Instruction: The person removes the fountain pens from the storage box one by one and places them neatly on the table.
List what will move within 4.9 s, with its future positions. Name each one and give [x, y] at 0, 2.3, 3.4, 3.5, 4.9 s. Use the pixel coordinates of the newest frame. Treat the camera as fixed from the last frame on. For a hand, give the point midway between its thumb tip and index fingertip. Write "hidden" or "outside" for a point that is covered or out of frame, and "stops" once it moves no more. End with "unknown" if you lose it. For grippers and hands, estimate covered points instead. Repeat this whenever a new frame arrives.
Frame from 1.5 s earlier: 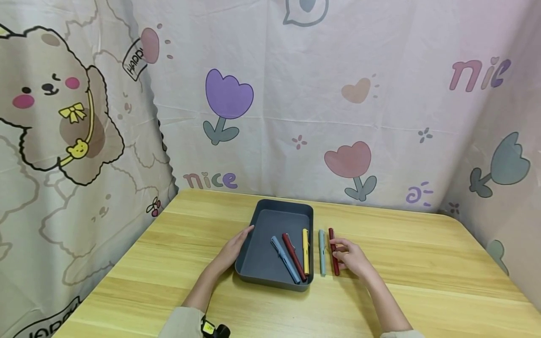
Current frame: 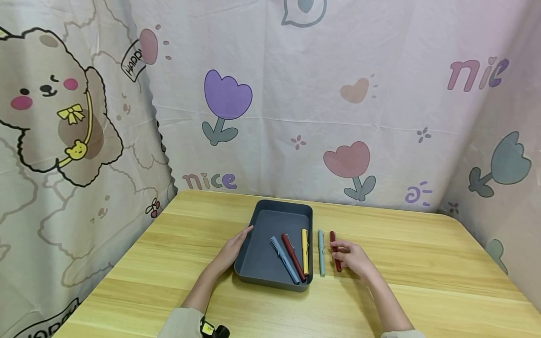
right hand: [329, 252] [330, 255] [331, 251] [330, 250] [277, 253]

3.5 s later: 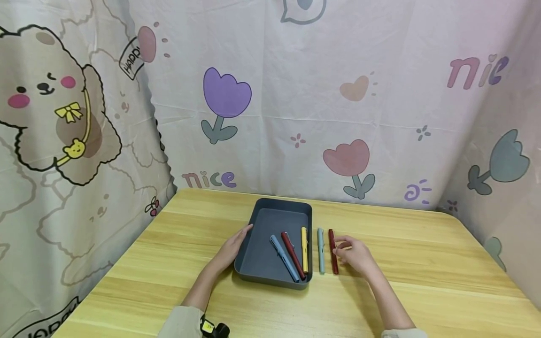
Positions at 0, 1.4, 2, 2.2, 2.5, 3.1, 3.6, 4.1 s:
right hand: [330, 248] [277, 251] [275, 255] [274, 255] [271, 256] stops

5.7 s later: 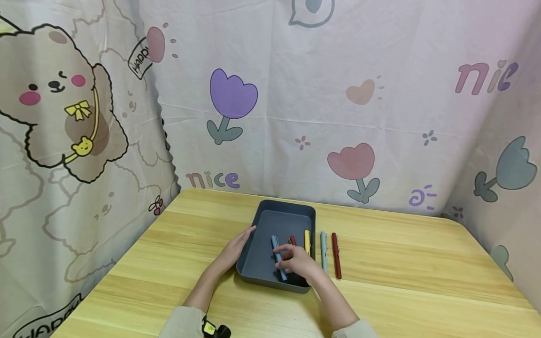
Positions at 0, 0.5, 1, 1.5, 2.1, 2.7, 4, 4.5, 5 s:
blue fountain pen: [279, 257] [279, 254] [286, 251] [300, 250] [323, 251] [339, 250] [349, 253] stops
right hand: [269, 261] [270, 256] [277, 253] [291, 250] [314, 252] [332, 251] [343, 254] stops

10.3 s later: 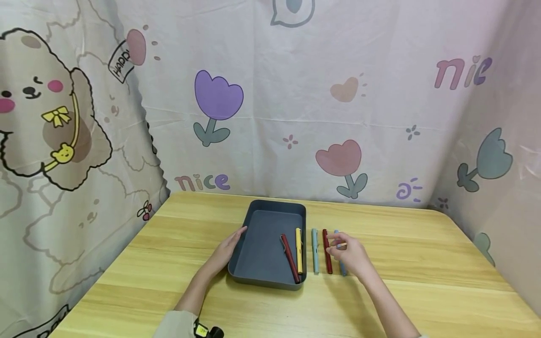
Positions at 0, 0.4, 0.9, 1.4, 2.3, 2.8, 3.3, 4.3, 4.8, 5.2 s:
dark red fountain pen: [290, 258] [290, 258] [290, 258] [287, 258] [280, 258] [277, 259] stops
right hand: [324, 245] [302, 245] [279, 246] [272, 247] [269, 256] [268, 254] [267, 254] [261, 258] stops

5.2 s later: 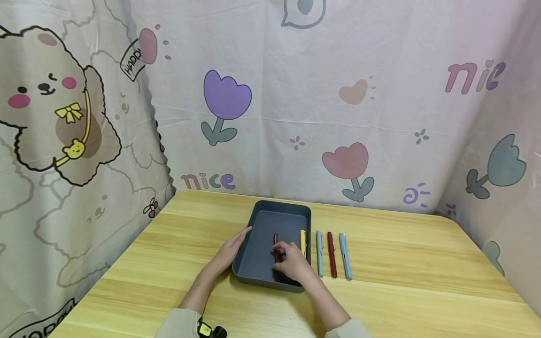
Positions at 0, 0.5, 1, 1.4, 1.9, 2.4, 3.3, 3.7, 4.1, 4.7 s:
dark red fountain pen: [277, 258] [277, 258] [279, 258] [279, 258] [280, 255] [280, 252] [288, 250] [299, 249] [310, 247] [335, 248]
right hand: [267, 261] [266, 261] [267, 262] [269, 259] [272, 255] [271, 255] [281, 251] [291, 249] [304, 248] [329, 248]

